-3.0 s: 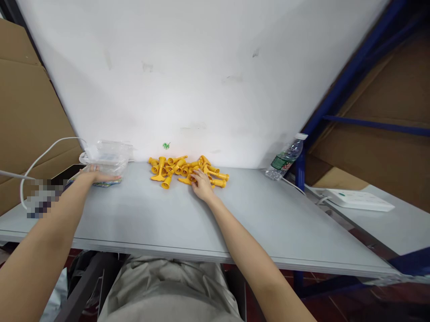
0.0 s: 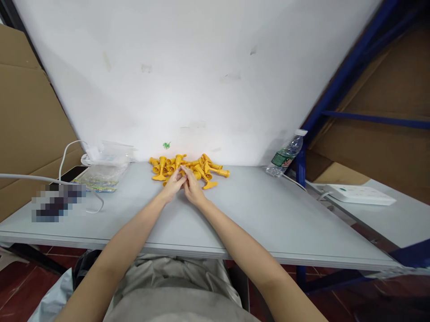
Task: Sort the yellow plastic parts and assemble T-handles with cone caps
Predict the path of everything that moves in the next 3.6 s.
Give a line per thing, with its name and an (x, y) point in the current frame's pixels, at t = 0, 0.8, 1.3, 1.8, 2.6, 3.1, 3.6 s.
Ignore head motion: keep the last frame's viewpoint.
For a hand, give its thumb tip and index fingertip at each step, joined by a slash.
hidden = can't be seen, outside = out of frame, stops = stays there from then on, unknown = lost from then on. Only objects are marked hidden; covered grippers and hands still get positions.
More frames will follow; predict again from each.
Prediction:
yellow T-handle corkscrew: hidden (180, 175) (172, 174) (174, 174) (168, 173) (154, 167) (146, 164)
yellow cone cap: hidden (192, 177) (185, 177) (187, 178) (183, 177) (201, 171) (229, 172)
left hand: (188, 173)/(187, 164) (179, 179)/(185, 166) (172, 174)/(178, 167) (173, 175)/(180, 168) (167, 173)/(174, 165) (154, 169)/(158, 164) (154, 167)/(153, 161)
right hand: (184, 179)/(179, 165) (197, 175)/(189, 170) (186, 179)/(183, 172) (189, 179)/(185, 175) (186, 179)/(182, 176) (197, 170)/(198, 165) (225, 173)/(229, 171)

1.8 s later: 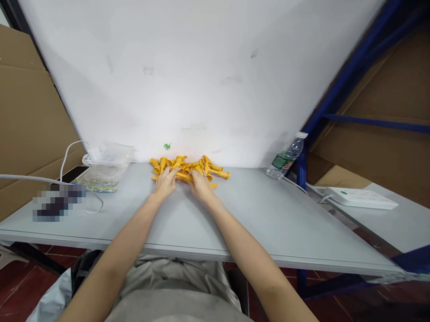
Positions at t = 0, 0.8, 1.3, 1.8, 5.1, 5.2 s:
yellow T-handle corkscrew: (174, 175) (169, 174) (155, 168) (147, 165) (135, 165) (136, 165)
yellow cone cap: (187, 179) (183, 178) (202, 173) (230, 174) (221, 166) (221, 166)
left hand: (174, 176)/(180, 169) (168, 174)/(175, 166) (155, 170)/(158, 165) (155, 168)/(154, 161) (138, 171)/(141, 167) (137, 172)/(140, 167)
right hand: (189, 181)/(186, 176) (186, 180)/(182, 177) (197, 171)/(198, 167) (226, 174)/(229, 173) (224, 170)/(224, 168) (224, 171)/(224, 169)

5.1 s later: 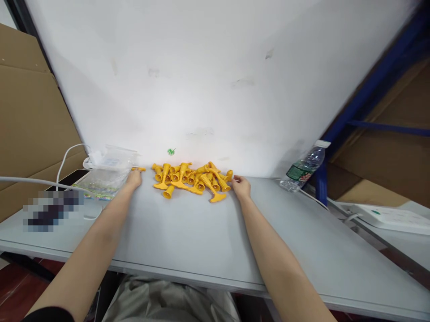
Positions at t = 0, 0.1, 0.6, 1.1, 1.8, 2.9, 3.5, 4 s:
yellow T-handle corkscrew: hidden hidden hidden hidden hidden (177, 179) (172, 177) (167, 175)
yellow cone cap: hidden hidden hidden hidden hidden (192, 182) (199, 181) (243, 174)
left hand: (140, 177)/(143, 172) (138, 177)/(142, 172) (141, 175)/(146, 170) (153, 169)/(153, 162) (167, 176)/(170, 165) (178, 180)/(182, 172) (171, 179)/(175, 169) (171, 176)/(169, 172)
right hand: (231, 179)/(232, 177) (232, 179)/(232, 177) (225, 175)/(228, 178) (222, 176)/(225, 176) (219, 176)/(222, 180) (192, 183)/(192, 180) (196, 183)/(195, 180) (240, 173)/(243, 171)

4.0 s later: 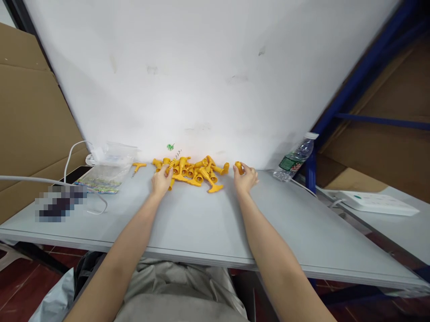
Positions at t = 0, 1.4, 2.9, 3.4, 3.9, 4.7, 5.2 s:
yellow T-handle corkscrew: (168, 169) (142, 162) (143, 165) (141, 169) stops
yellow T-handle corkscrew: hidden hidden hidden hidden (207, 158) (198, 156) (183, 166)
yellow cone cap: hidden hidden hidden hidden (217, 165) (211, 162) (198, 167)
left hand: (171, 169)/(169, 166) (154, 169)/(146, 159) (144, 172)/(146, 165) (151, 166)/(150, 160) (158, 171)/(158, 164) (169, 172)/(173, 163) (181, 172)/(181, 162)
right hand: (236, 165)/(239, 163) (228, 175)/(229, 171) (228, 174)/(226, 172) (218, 175)/(220, 170) (218, 171)/(215, 166) (216, 167)/(211, 164) (204, 169)/(199, 171)

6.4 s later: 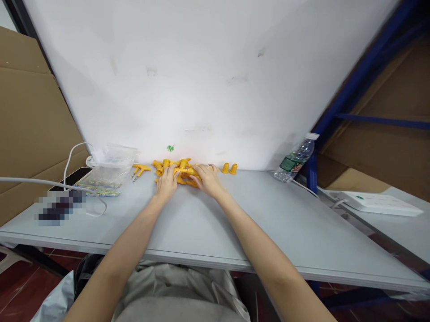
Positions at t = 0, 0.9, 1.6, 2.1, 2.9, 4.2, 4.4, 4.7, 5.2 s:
yellow T-handle corkscrew: (177, 170) (164, 167) (152, 168) (145, 161) (144, 166) (151, 170) stops
yellow cone cap: (191, 171) (247, 175) (241, 169) stops
yellow T-handle corkscrew: hidden hidden hidden hidden hidden (196, 152) (181, 162) (179, 168) (179, 170)
yellow cone cap: hidden hidden hidden hidden hidden (209, 164) (196, 169) stops
left hand: (179, 171)/(177, 166) (162, 167)/(162, 168) (156, 169)/(156, 167) (152, 162)/(151, 158) (144, 170)/(148, 166) (178, 163)/(180, 151) (181, 168)/(183, 159) (179, 171)/(179, 164) (179, 173)/(182, 166)
right hand: (194, 174)/(190, 169) (243, 175)/(245, 175) (237, 177)/(236, 175) (236, 177)/(234, 173) (238, 176)/(236, 176) (206, 166)/(206, 159) (196, 172)/(193, 165) stops

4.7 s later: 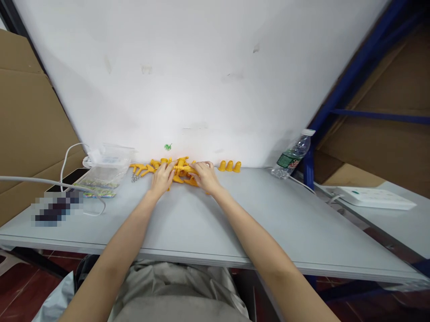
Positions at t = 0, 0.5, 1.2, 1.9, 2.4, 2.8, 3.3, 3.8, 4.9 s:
yellow T-handle corkscrew: (176, 166) (176, 168) (157, 160) (146, 163) (144, 163) (143, 163) (144, 167) hidden (143, 169)
yellow cone cap: (191, 169) (191, 169) (249, 171) (246, 171) stops
yellow T-handle with cone cap: (213, 185) (213, 185) (213, 185) (213, 185) (213, 185) (213, 185) (213, 185) (213, 186) (185, 173)
left hand: (176, 170)/(176, 163) (177, 172)/(179, 165) (159, 164)/(159, 162) (158, 168)/(147, 158) unknown
right hand: (193, 172)/(188, 167) (191, 172)/(190, 166) (245, 170)/(247, 169) (241, 177)/(240, 173) (237, 175)/(240, 170) (237, 174)/(241, 170) (237, 172)/(236, 171) (205, 177)/(211, 180) (191, 176)/(191, 171)

